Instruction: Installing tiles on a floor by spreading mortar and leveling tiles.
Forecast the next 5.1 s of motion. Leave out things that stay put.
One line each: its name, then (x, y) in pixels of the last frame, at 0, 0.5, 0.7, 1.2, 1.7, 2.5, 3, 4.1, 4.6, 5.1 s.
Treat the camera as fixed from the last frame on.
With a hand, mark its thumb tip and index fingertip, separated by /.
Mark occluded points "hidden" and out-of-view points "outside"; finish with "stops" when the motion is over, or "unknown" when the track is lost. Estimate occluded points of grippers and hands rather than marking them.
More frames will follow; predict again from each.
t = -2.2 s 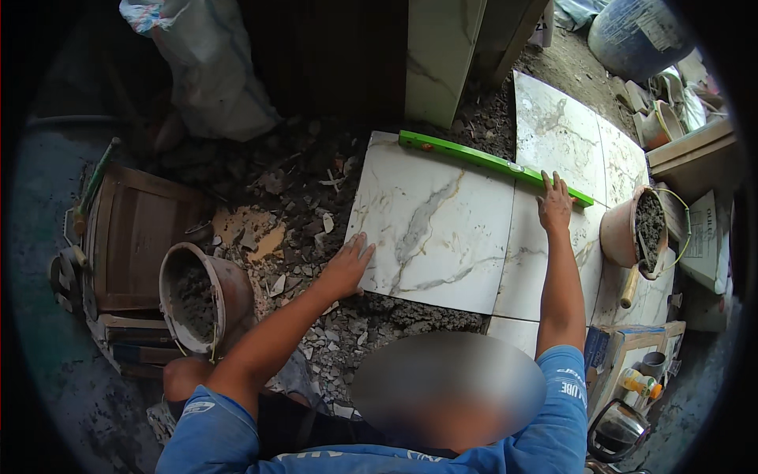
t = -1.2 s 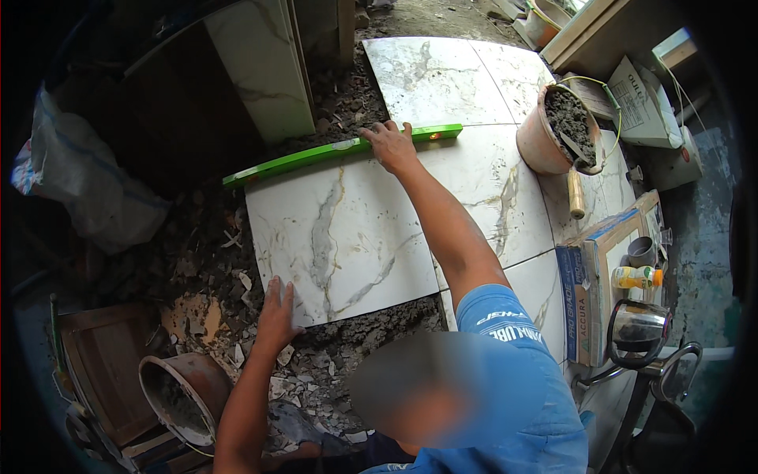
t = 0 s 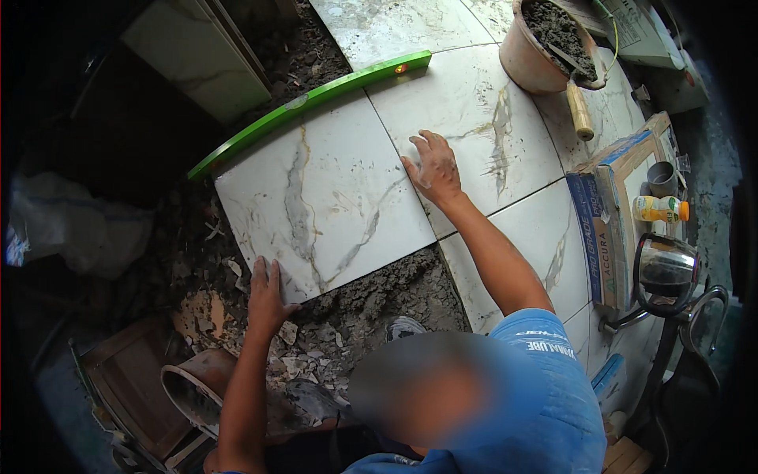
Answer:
green spirit level: (303, 102) (306, 100) (329, 113) (482, 172) (520, 193) stops
left hand: (295, 309)/(272, 261) (296, 303)/(272, 263) (287, 287)/(266, 256) (371, 197)/(366, 145) (351, 278)/(355, 219) (309, 277)/(271, 222) (305, 274)/(267, 221) (209, 375)/(189, 349) (203, 417)/(190, 399) (307, 297)/(282, 250)
right hand: (405, 159)/(414, 138) (334, 95)/(320, 76) (350, 108)/(348, 111) (519, 207)/(522, 192) (546, 242)/(553, 228) (434, 233)/(438, 233) (433, 233)/(434, 232) (451, 211)/(452, 213) (453, 211)/(454, 212) (523, 209)/(535, 188)

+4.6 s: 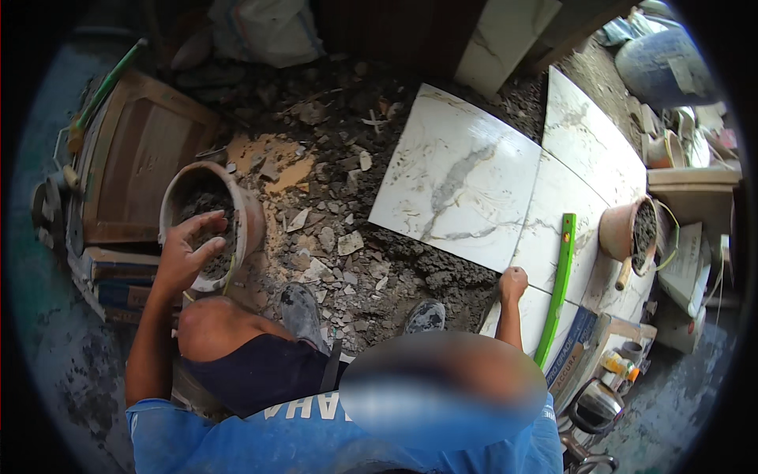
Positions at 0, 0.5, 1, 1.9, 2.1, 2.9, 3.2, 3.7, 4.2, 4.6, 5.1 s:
green spirit level: (559, 296) (558, 294) (512, 256) (503, 247) (501, 246) (509, 251) (510, 250) (509, 250) (515, 249) (540, 278) (548, 325)
left hand: (225, 242)/(225, 213) (393, 233)/(414, 187) (384, 222)/(407, 171) (384, 210)/(397, 197) (383, 210)/(396, 197) (380, 213)/(395, 199) (381, 211)/(395, 199) (382, 210)/(394, 199) (395, 212)/(406, 199) (395, 198)/(395, 179) (370, 212)/(364, 198)
right hand: (512, 268)/(508, 270) (547, 302)/(563, 296) (524, 268)/(520, 259) (549, 292)/(571, 284) (554, 292)/(574, 291) (573, 282)/(571, 279) (572, 282)/(570, 279) (570, 281)/(568, 280) (532, 271)/(544, 252) (536, 333)/(541, 330) (523, 355)/(533, 357)

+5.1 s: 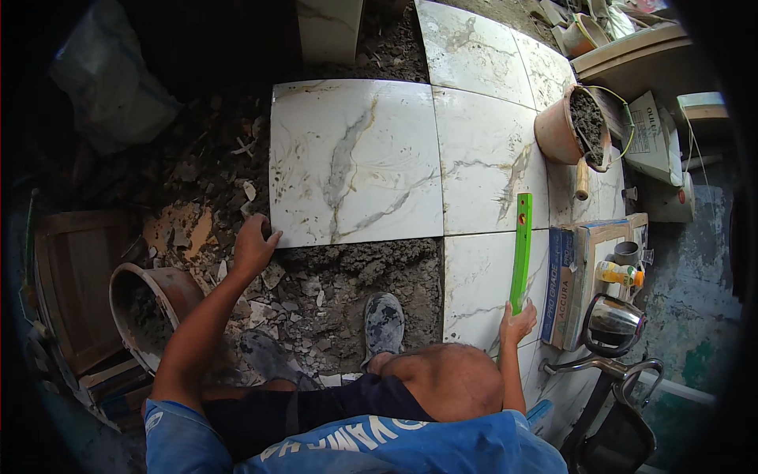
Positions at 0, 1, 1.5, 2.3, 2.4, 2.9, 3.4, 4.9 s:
green spirit level: (521, 263) (522, 264) (522, 264) (522, 264) (522, 264) (522, 264) (521, 274) (397, 83)
left hand: (277, 237)/(266, 226) (282, 250)/(279, 223) (272, 237)/(268, 208) (299, 217)/(298, 172) (299, 214)/(297, 167) (307, 210)/(306, 156) (260, 224)/(267, 189) (308, 237)/(310, 194)
right hand: (508, 303)/(520, 300) (436, 233)/(444, 237) (565, 183)/(572, 190) (467, 210)/(476, 205) (443, 224)/(452, 217) (410, 217)/(419, 197) (520, 280)/(543, 271) (394, 84)/(381, 79)

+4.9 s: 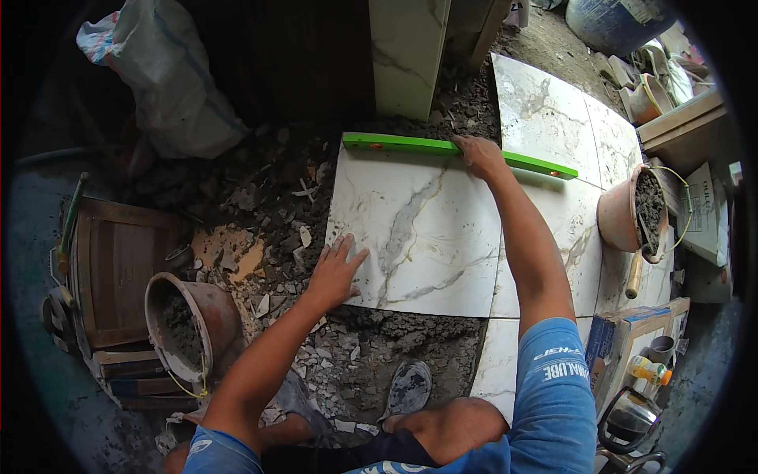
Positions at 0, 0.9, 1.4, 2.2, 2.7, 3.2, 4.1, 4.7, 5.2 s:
green spirit level: (469, 149) (456, 135) (464, 194) (565, 345) stops
left hand: (356, 293)/(365, 251) (350, 296)/(360, 253) (355, 295)/(363, 254) (343, 277)/(340, 242) (332, 276)/(319, 250) (334, 277)/(324, 252) (348, 281)/(344, 242) (361, 255)/(362, 203) (353, 256)/(355, 202)
right hand: (465, 149)/(453, 140) (459, 140)/(451, 124) (485, 213)/(483, 199) (528, 341)/(541, 338) (478, 315)/(476, 315) (484, 309)/(478, 314) (490, 312)/(483, 319) (492, 313)/(485, 318) (486, 314)/(478, 319)

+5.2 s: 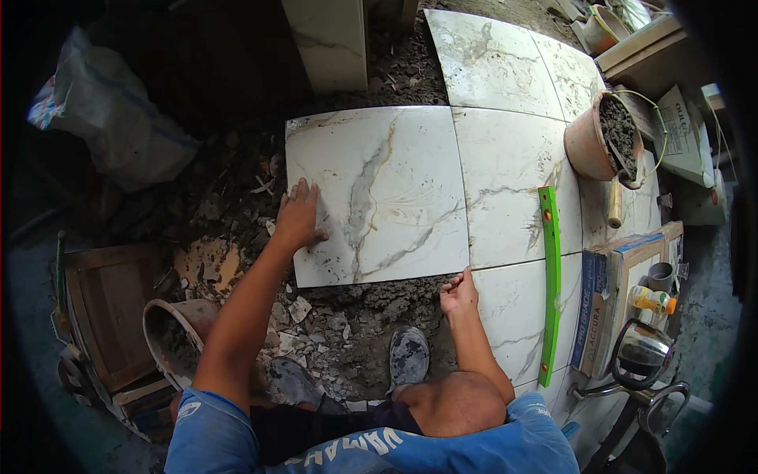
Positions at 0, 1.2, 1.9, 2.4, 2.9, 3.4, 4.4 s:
rubber mallet with orange head and green handle: (59, 282) (59, 282) (72, 275) (220, 246) (366, 187) (330, 201) (373, 213)
left hand: (322, 238)/(312, 185) (118, 305)/(111, 294) (76, 271)/(67, 264) (262, 267)/(262, 264) (335, 276)/(322, 228) unknown
right hand: (469, 267)/(462, 275) (479, 216)/(479, 210) (484, 292)/(494, 282) (316, 324)/(332, 271) (369, 231)/(373, 233) (337, 227)/(349, 229) (380, 250)/(389, 245)

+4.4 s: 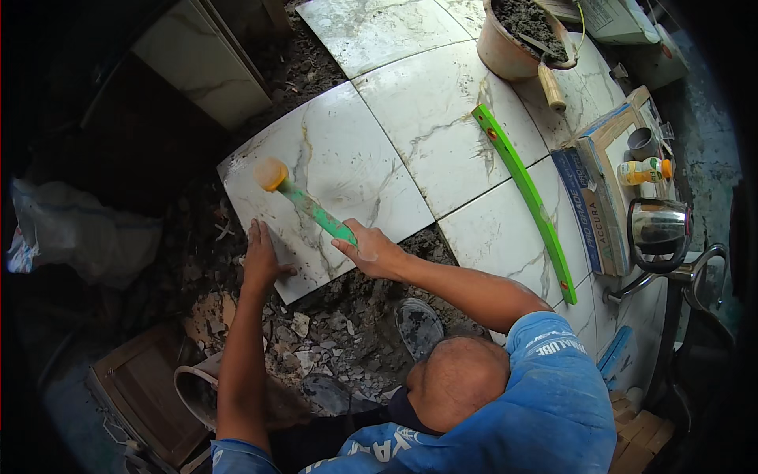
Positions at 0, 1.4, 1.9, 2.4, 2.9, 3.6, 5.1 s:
rubber mallet with orange head and green handle: (313, 210) (361, 67) (382, 62) (468, 183) (449, 218) (481, 196) (253, 184)
left hand: (292, 274)/(259, 224) (293, 273)/(262, 223) (287, 276)/(259, 225) (323, 169)/(321, 128) (377, 155)/(380, 133) (353, 164)/(352, 126) (272, 237)/(241, 198)
right hand: (336, 240)/(347, 231) (363, 64)/(388, 71) (390, 64)/(407, 78) (476, 217)/(461, 218) (463, 258)/(450, 260) (485, 236)/(469, 236) (273, 214)/(281, 203)

